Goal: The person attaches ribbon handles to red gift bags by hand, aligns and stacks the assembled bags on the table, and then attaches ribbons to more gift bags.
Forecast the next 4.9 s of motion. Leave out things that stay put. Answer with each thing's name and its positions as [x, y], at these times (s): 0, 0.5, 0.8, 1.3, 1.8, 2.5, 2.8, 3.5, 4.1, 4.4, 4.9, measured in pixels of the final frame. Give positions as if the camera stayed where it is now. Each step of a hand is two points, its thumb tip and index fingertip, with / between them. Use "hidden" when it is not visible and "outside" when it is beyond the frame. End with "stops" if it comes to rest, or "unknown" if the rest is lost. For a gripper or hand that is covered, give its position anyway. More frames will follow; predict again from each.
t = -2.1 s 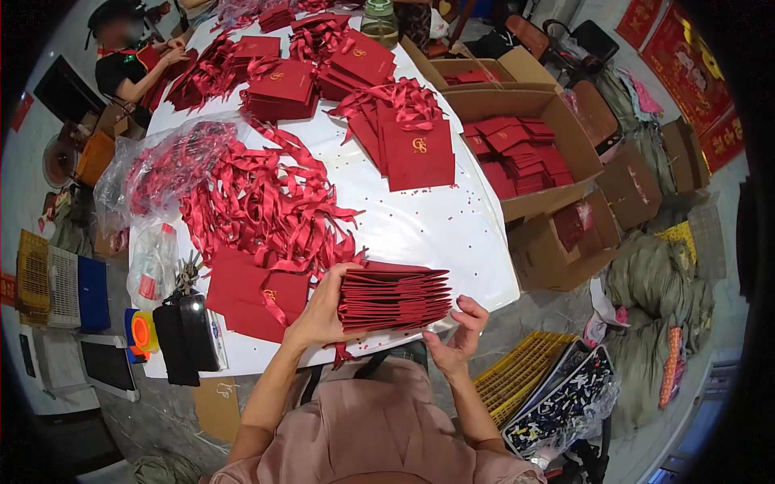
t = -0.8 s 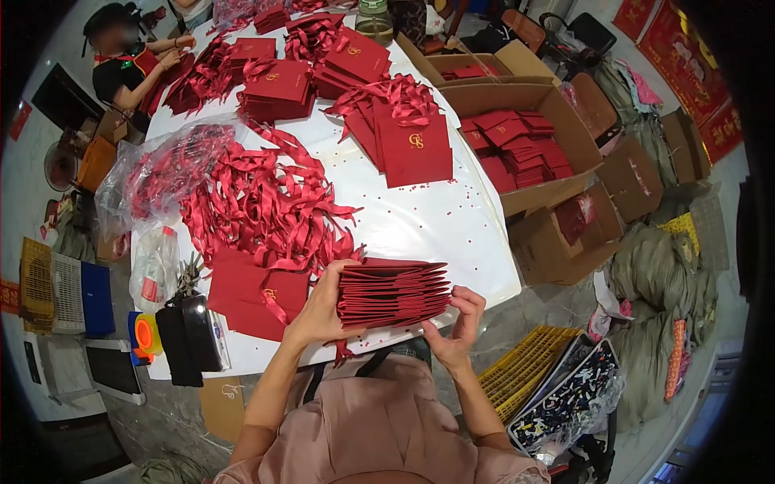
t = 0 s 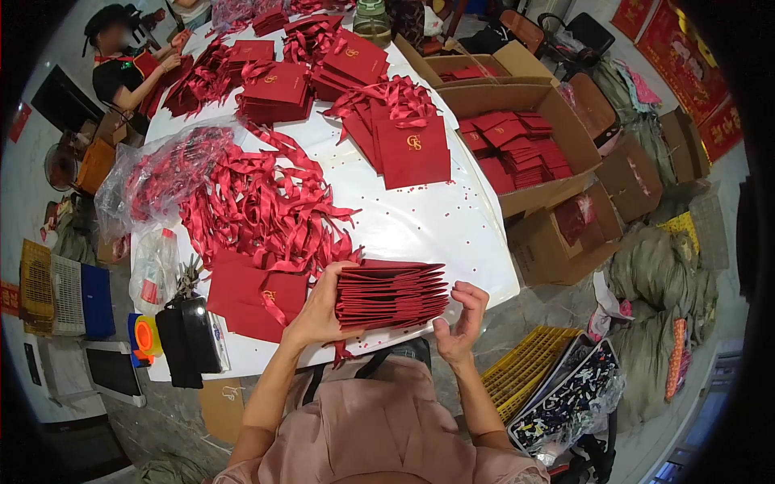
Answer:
stack of red gift bags: [390, 295] [390, 296] [390, 295] [390, 296] [392, 293] [400, 263] [433, 198] [362, 207] [351, 214] [293, 181] [224, 176]
left hand: [364, 328]/[353, 267] [364, 328]/[354, 266] [363, 328]/[353, 266] [365, 327]/[354, 265] [364, 325]/[354, 265] [372, 287]/[356, 230] [374, 263]/[336, 212] [319, 204]/[313, 196] [314, 200]/[295, 186] [242, 179]/[243, 172] [178, 179]/[187, 174]
right hand: [432, 320]/[453, 292] [427, 316]/[446, 290] [451, 310]/[451, 283] [455, 299]/[444, 279] [429, 328]/[433, 253] [403, 286]/[426, 255] [435, 236]/[468, 210] [382, 233]/[389, 197] [352, 176]/[350, 176] [325, 127]/[316, 142] [249, 199]/[243, 189]

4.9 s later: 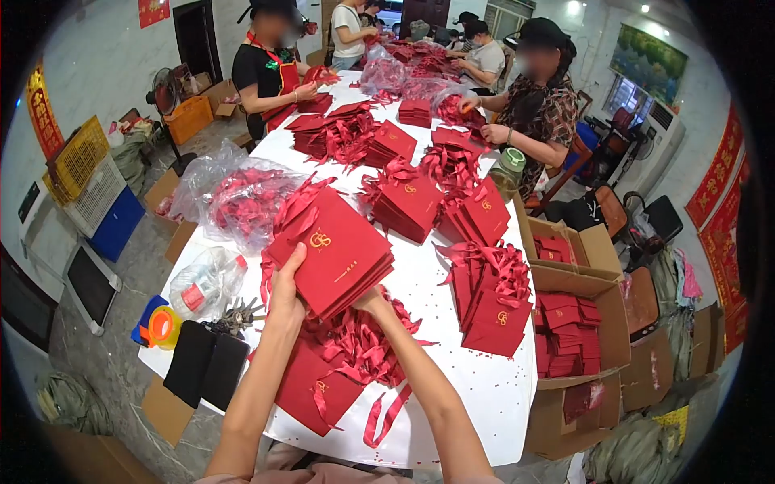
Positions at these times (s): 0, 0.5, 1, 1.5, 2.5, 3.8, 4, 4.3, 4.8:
stack of red gift bags: [331, 255] [370, 249] [382, 231] [395, 246] stops
stack of red gift bags: [492, 305] [492, 305] [492, 305] [492, 305] [492, 305] [471, 389] [465, 414] [464, 417] [451, 417]
left hand: [302, 245]/[308, 241] [346, 246]/[340, 239] [368, 230]/[338, 235] [384, 240]/[353, 258] [408, 270]/[373, 249] [456, 378]/[454, 359] [444, 407]/[440, 382] [425, 420]/[393, 376] [434, 418]/[427, 383]
right hand: [339, 287]/[338, 274] [382, 319]/[391, 306] [384, 328]/[387, 312] [384, 327]/[388, 313] [521, 349]/[531, 341] [491, 383]/[501, 363] [483, 411]/[497, 391] [471, 433]/[500, 405] [448, 442]/[481, 409]

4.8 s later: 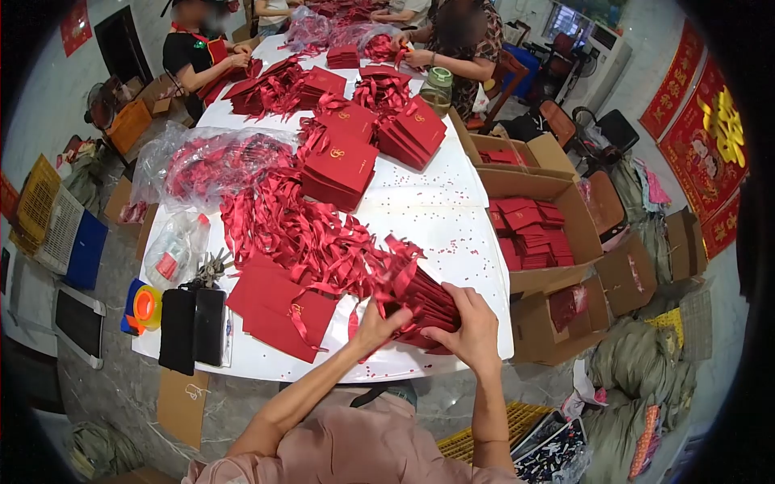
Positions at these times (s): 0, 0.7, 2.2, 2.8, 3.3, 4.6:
stack of red gift bags: [423, 305] [416, 312] [416, 315] [425, 321] stops
left hand: [409, 313]/[394, 282] [368, 309]/[362, 299] [412, 339]/[403, 277] [405, 339]/[403, 291] [399, 326]/[400, 293] [394, 325]/[404, 292]
right hand: [427, 331]/[448, 288] [420, 338]/[449, 301] [423, 341]/[446, 303] [442, 350]/[462, 331] [446, 364]/[468, 351] [434, 356]/[454, 341]

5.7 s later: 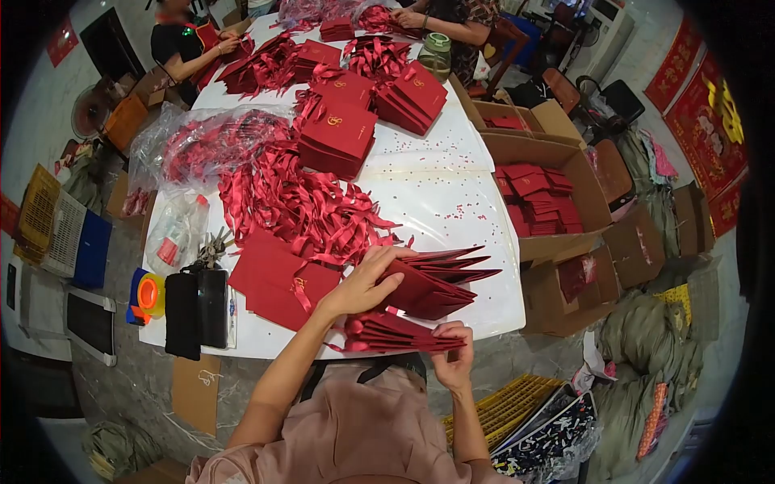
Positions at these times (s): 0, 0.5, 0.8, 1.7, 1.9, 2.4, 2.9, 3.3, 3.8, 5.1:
stack of red gift bags: [421, 298] [427, 290] [428, 289] [432, 292] [431, 292] [439, 296] [442, 285] [437, 277] [432, 285] [431, 287]
left hand: [400, 280]/[413, 255] [400, 280]/[413, 260] [399, 273]/[413, 261] [427, 270]/[420, 257] [430, 270]/[421, 259] [429, 258]/[422, 255] [426, 254]/[421, 254] [407, 255]/[414, 243] [403, 247]/[402, 232] [414, 323]/[400, 244]
right hand: [426, 347]/[443, 334] [439, 323]/[463, 306] [440, 316]/[471, 299] [433, 316]/[464, 298] [432, 315]/[456, 296] [459, 320]/[476, 303] [467, 295]/[493, 268] [467, 294]/[485, 273] [458, 302]/[472, 280] [434, 317]/[459, 284]

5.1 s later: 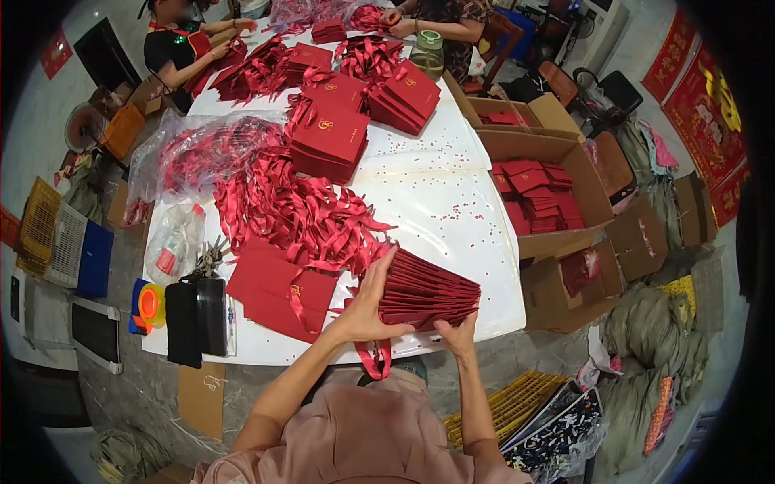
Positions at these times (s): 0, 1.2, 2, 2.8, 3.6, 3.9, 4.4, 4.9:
stack of red gift bags: [426, 292] [427, 302] [429, 302] [427, 294] [439, 259] [435, 253] [438, 227] [417, 157]
left hand: [410, 328]/[393, 249] [406, 331]/[394, 268] [406, 331]/[394, 268] [411, 310]/[404, 271] [421, 248]/[425, 244] [413, 254]/[409, 245] [421, 229]/[410, 214] [369, 314]/[366, 297]
right hand: [430, 322]/[456, 287] [447, 332]/[470, 318] [452, 328]/[479, 300] [432, 314]/[453, 278] [448, 284]/[446, 276] [470, 301]/[481, 276] [460, 236]/[460, 226] [431, 160]/[433, 157]

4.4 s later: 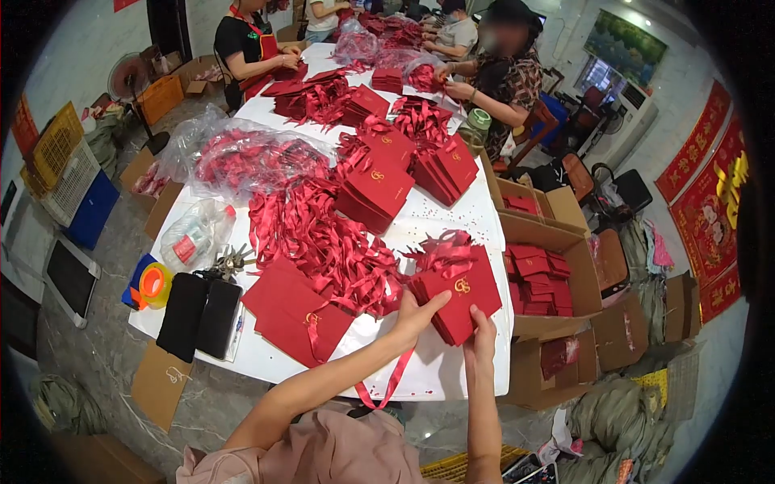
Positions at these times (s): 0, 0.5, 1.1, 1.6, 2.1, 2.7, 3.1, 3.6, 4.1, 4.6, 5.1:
stack of red gift bags: [459, 294] [447, 227] [440, 220] stops
single red gift bag: [305, 329] [305, 329] [305, 329] [307, 330] [342, 356] [348, 359] [350, 360] [352, 363] [358, 365] stops
red satin ribbon: [378, 404] [378, 404] [378, 404] [372, 398] [425, 344] [427, 353] [433, 344] [429, 348] [422, 342] [417, 337] [405, 377]
left hand: [446, 293]/[437, 278] [382, 356]/[382, 341] [282, 341]/[279, 327] [288, 336]/[267, 313] [323, 370]/[300, 352] [382, 333]/[380, 328] [369, 327]/[374, 319] [364, 348]/[362, 330] [369, 348]/[372, 336] [379, 345]/[373, 338] [389, 364]/[392, 357]
right hand: [474, 306]/[474, 296] [459, 232]/[460, 230] [459, 230]/[464, 240] [355, 375]/[367, 367] [410, 357]/[410, 357] [402, 375]/[402, 372] [409, 359]/[410, 356] [378, 346]/[381, 342] [378, 347]/[382, 345] [388, 348]/[390, 339] [397, 354]/[392, 351]

